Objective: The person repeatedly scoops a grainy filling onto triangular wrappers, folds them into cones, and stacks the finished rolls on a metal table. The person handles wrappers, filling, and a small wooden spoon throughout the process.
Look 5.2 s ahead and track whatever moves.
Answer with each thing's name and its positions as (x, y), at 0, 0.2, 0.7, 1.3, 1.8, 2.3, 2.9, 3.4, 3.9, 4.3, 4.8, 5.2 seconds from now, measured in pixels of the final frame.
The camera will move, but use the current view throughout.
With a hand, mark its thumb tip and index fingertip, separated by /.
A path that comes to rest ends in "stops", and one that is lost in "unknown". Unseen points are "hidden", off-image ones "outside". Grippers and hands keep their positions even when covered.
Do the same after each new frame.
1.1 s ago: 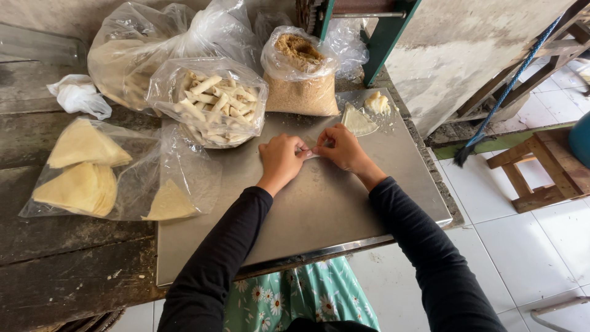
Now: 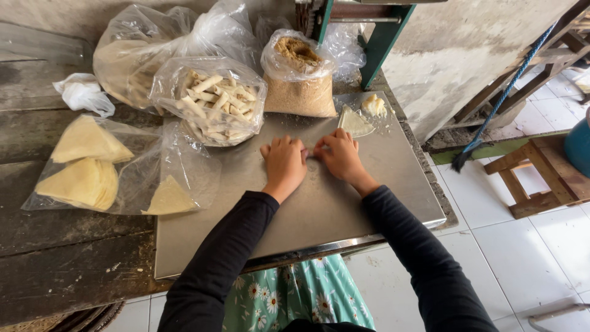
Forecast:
small rolled pastry wrapper: (310, 153) (311, 152) (311, 143) (268, 68) hidden hidden hidden hidden hidden hidden hidden hidden
thin triangular pastry wrapper: (354, 123) (354, 123) (354, 120) (353, 117) (324, 155) (316, 149) (316, 151) (315, 150) (314, 151) (315, 151) (316, 153) (319, 155)
small wooden spoon: hidden hidden hidden hidden hidden (306, 50) (304, 45) (301, 31) (311, 46) (321, 41) (335, 120) (329, 155)
left hand: (305, 151)/(302, 151) (302, 150)/(296, 147) (307, 127)/(300, 125) (262, 78)/(246, 83) (308, 144)/(301, 142) (305, 157)/(297, 155) (306, 159)/(300, 153) (305, 159)/(300, 153) (302, 156)/(301, 150) (301, 157)/(299, 148) (300, 158)/(298, 149) (304, 163)/(299, 150)
right hand: (316, 152)/(317, 149) (315, 149)/(321, 141) (325, 117)/(331, 115) (364, 105)/(365, 104) (314, 141)/(316, 138) (311, 55)/(315, 50) (310, 27)/(323, 32) (311, 27)/(311, 24) (333, 29)/(329, 32) (347, 29)/(341, 31) (368, 112)/(360, 113) (353, 155)/(348, 151)

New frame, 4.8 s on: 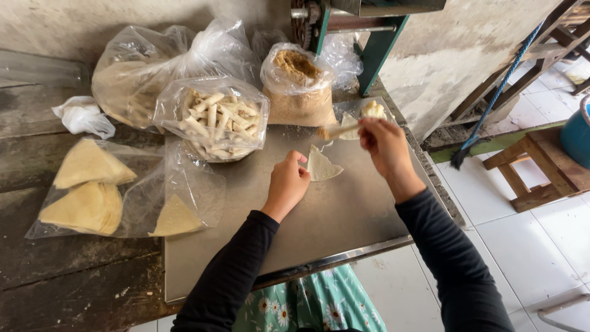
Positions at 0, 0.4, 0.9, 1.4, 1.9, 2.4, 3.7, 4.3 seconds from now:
small wooden spoon: (337, 130) (333, 165) (338, 171) (338, 65) hidden hidden hidden hidden
left hand: (304, 170)/(302, 161) (309, 174)/(303, 162) (309, 173)/(303, 161) (307, 170)/(305, 161) (314, 168)/(309, 160) (316, 169)/(313, 166) (319, 169)/(315, 167) (319, 166)/(309, 166)
right hand: (369, 121)/(361, 122) (357, 164)/(351, 160) (358, 184)/(352, 179) (370, 73)/(362, 71) (338, 156)/(340, 150) (334, 168)/(337, 162) (321, 170)/(325, 165) (320, 165)/(325, 161)

